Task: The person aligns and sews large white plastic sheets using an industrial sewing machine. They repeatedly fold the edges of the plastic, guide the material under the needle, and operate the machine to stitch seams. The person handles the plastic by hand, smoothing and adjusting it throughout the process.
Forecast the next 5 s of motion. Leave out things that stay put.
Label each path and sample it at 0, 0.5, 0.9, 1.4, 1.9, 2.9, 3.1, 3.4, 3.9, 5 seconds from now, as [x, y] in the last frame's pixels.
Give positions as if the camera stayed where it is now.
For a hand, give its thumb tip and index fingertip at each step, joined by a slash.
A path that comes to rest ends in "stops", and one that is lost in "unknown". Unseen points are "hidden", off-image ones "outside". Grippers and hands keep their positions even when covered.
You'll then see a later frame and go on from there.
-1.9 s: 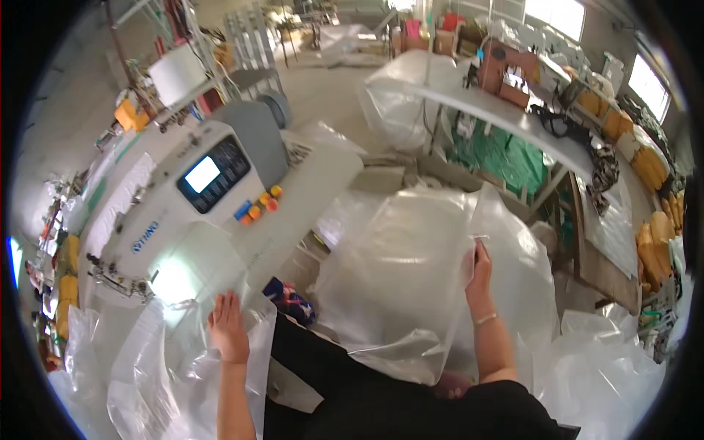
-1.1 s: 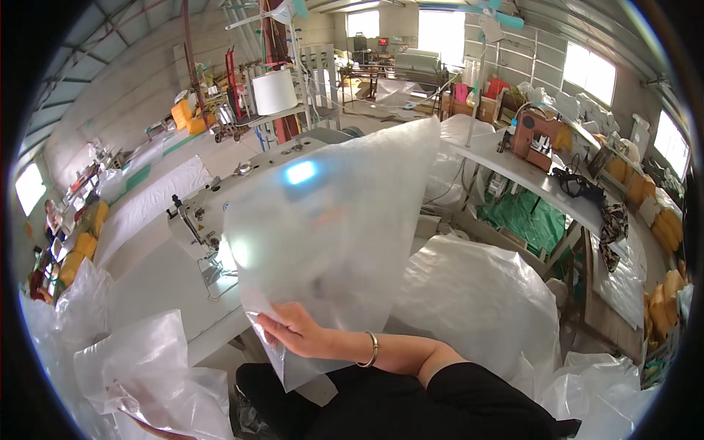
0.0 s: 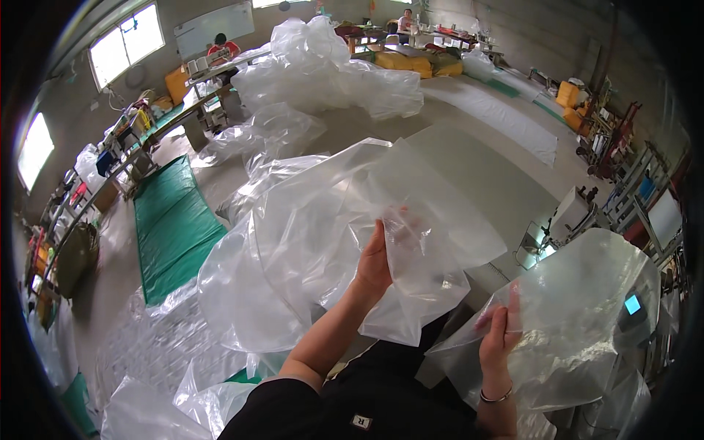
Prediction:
large crumpled translucent plastic bag: [324, 242] [334, 243] [334, 246] [359, 235] [350, 243] [350, 255] [346, 242] [309, 226] [285, 238] [304, 255]
flat translucent plastic sheet: [572, 319] [569, 320] [569, 315] [558, 314] [553, 315] [530, 320] [533, 314] [468, 254] [422, 230] [447, 313]
left hand: [377, 222]/[399, 207] [381, 225]/[404, 212] [377, 226]/[404, 214] [372, 221]/[391, 210] [375, 224]/[392, 217] [416, 273]/[420, 258] [370, 244]/[374, 232] [265, 151]/[275, 146] [268, 78]/[273, 84] [462, 173]/[469, 163]
right hand: [500, 309]/[509, 282] [491, 311]/[501, 283] [485, 312]/[494, 283] [448, 307]/[471, 273] [446, 312]/[471, 279] [414, 308]/[423, 279] [416, 328]/[424, 297] [501, 326]/[530, 280] [494, 296]/[498, 283] [474, 321]/[473, 311]

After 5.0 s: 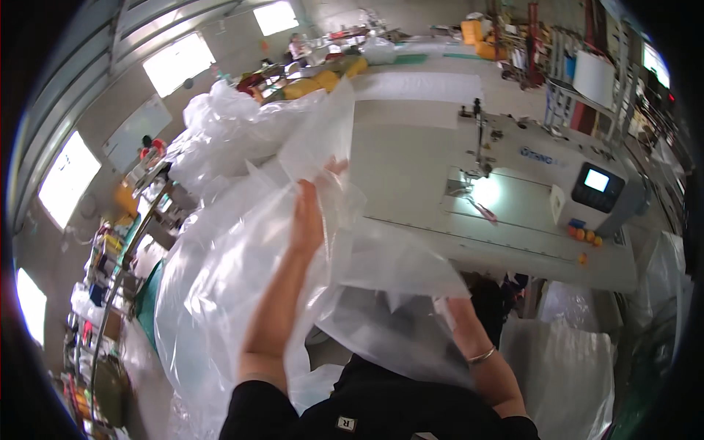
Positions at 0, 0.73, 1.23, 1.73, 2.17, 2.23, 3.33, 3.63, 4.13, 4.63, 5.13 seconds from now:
large crumpled translucent plastic bag: [225, 291] [282, 279] [254, 249] [335, 250] [339, 251] [342, 248] [340, 266] [343, 268] [398, 258] [409, 262] [345, 271]
flat translucent plastic sheet: [385, 291] [414, 306] [403, 260] [451, 294] [459, 305] [461, 308] [452, 306] [455, 299] [464, 298] [487, 306] [448, 307]
left hand: [300, 180]/[330, 161] [345, 187]/[364, 177] [212, 241]/[219, 186] [437, 241]/[436, 211] [417, 225]/[415, 194] [412, 214]/[408, 184] [424, 230]/[422, 196] [414, 220]/[413, 213] [481, 217]/[480, 214] [497, 214]/[496, 208] [502, 216]/[502, 206]
right hand: [436, 286]/[432, 277] [419, 321]/[424, 294] [499, 205]/[501, 189] [501, 216]/[501, 212] [489, 251]/[493, 234] [479, 259]/[483, 241] [450, 285]/[456, 282] [484, 255]/[491, 256] [507, 222]/[509, 224] [511, 227]/[511, 221] [506, 228]/[506, 227]

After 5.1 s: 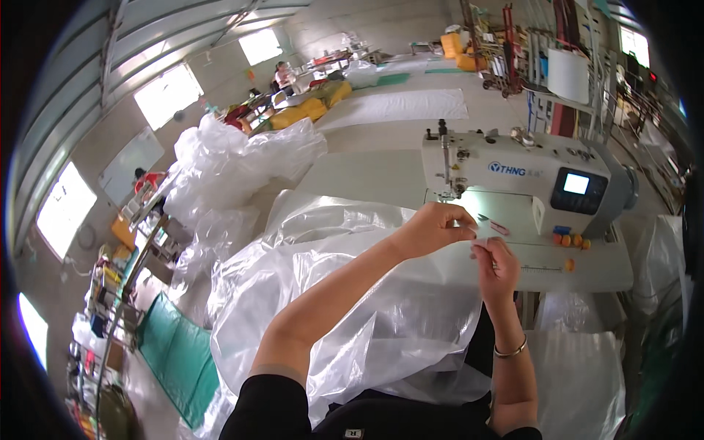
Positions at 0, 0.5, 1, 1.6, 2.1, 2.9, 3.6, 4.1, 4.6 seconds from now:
large crumpled translucent plastic bag: [319, 302] [335, 291] [338, 295] [324, 299] [334, 293] [354, 295] [358, 301] [355, 300] [358, 293]
flat translucent plastic sheet: [424, 330] [419, 349] [419, 346] [415, 347] [427, 335] [431, 327] [432, 326] [433, 330] [435, 321]
left hand: [471, 236]/[471, 226] [404, 161]/[401, 159] [368, 130]/[363, 130] [291, 135]/[288, 131] [275, 134]/[274, 123] [437, 240]/[433, 241] [437, 232]/[435, 241] [440, 227]/[437, 235] [442, 229]/[436, 236]
right hand: [477, 246]/[477, 245] [440, 292]/[443, 289] [428, 296]/[436, 298] [414, 335]/[420, 332] [421, 296]/[429, 295] [456, 270]/[461, 267] [439, 255]/[442, 238] [442, 313]/[446, 299] [445, 241]/[447, 236]

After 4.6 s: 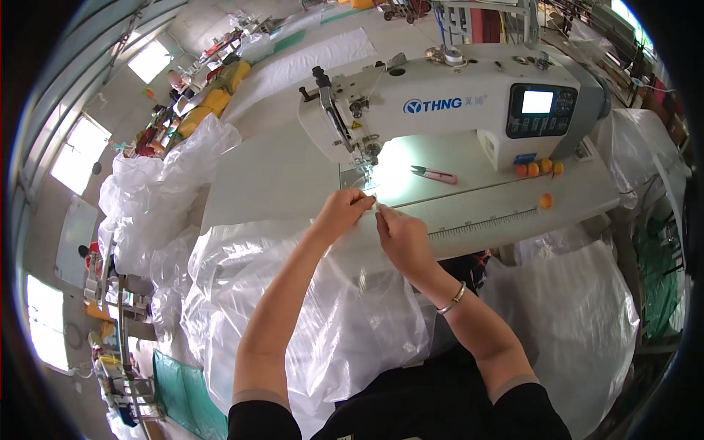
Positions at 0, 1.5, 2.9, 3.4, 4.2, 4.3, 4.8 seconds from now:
large crumpled translucent plastic bag: [303, 313] [280, 303] [282, 289] [280, 287] [279, 318] [277, 320] [235, 375]
flat translucent plastic sheet: [401, 313] [409, 310] [408, 304] [405, 304] [409, 288] [411, 287] [378, 301]
left hand: [372, 200]/[369, 211] [378, 224]/[371, 197] [377, 212]/[369, 190] [375, 214]/[365, 192] [321, 366]/[304, 361] [321, 371]/[315, 370] [245, 404]/[232, 391]
right hand: [381, 217]/[382, 208] [386, 194]/[381, 192] [385, 148]/[386, 154] [386, 147]/[388, 161] [387, 327]/[388, 321] [374, 317]/[376, 306] [386, 348]/[350, 320]

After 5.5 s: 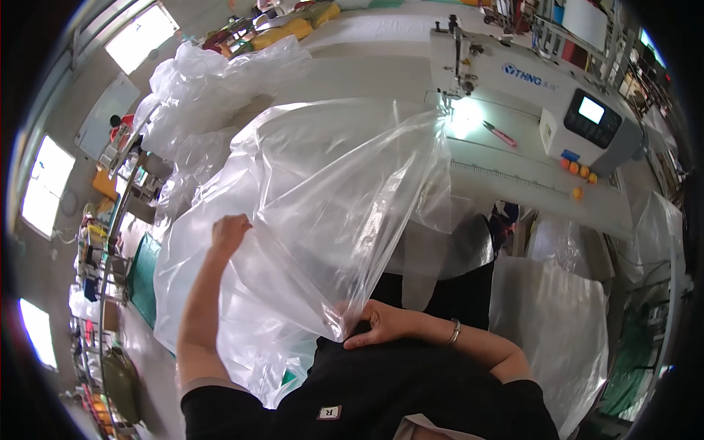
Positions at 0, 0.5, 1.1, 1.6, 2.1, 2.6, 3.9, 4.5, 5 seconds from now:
large crumpled translucent plastic bag: [292, 231] [304, 224] [307, 218] [315, 220] [308, 222] [299, 221] [313, 191] [330, 173] [336, 157]
flat translucent plastic sheet: [424, 236] [424, 236] [424, 236] [412, 253] [396, 251] [395, 255] [395, 219] [398, 217] [419, 230]
left hand: [248, 223]/[244, 223] [219, 211]/[215, 213] [376, 280]/[379, 257] [389, 282]/[404, 268] [390, 284]/[398, 277] [384, 275]/[387, 270] [412, 264]/[413, 259] [318, 221]/[314, 214] [316, 166]/[312, 156]
right hand: [350, 346]/[344, 340] [345, 325]/[327, 320] [366, 319]/[378, 314] [414, 285]/[421, 283] [384, 316]/[394, 312] [401, 278]/[400, 273] [434, 199]/[441, 183] [440, 155]/[444, 156] [444, 128]/[452, 126]

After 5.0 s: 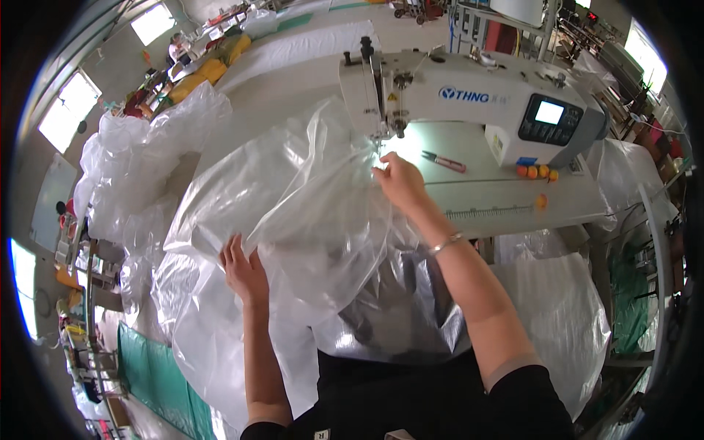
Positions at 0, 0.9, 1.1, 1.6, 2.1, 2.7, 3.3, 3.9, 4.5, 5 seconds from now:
large crumpled translucent plastic bag: [269, 242] [242, 300] [240, 311] [256, 317] [253, 319] [263, 322] [257, 341] [256, 315] [252, 280] [257, 252]
flat translucent plastic sheet: [380, 291] [402, 304] [402, 304] [402, 304] [402, 304] [402, 304] [341, 318] [335, 285] [335, 274] [333, 246]
left hand: [253, 255]/[245, 246] [216, 342]/[195, 334] [185, 323]/[166, 307] [254, 354]/[243, 335] [211, 331]/[206, 323] [352, 373]/[357, 364] [353, 377]/[362, 368] [382, 386]/[388, 379] [367, 374]/[376, 366] [359, 327]/[366, 319]
right hand: [379, 170]/[387, 164] [318, 344]/[307, 334] [331, 411]/[307, 396] [363, 342]/[351, 315] [338, 434]/[332, 425] [458, 329]/[469, 319] [369, 386]/[360, 385] [348, 291]/[344, 290] [389, 212]/[393, 208] [386, 193]/[389, 190]

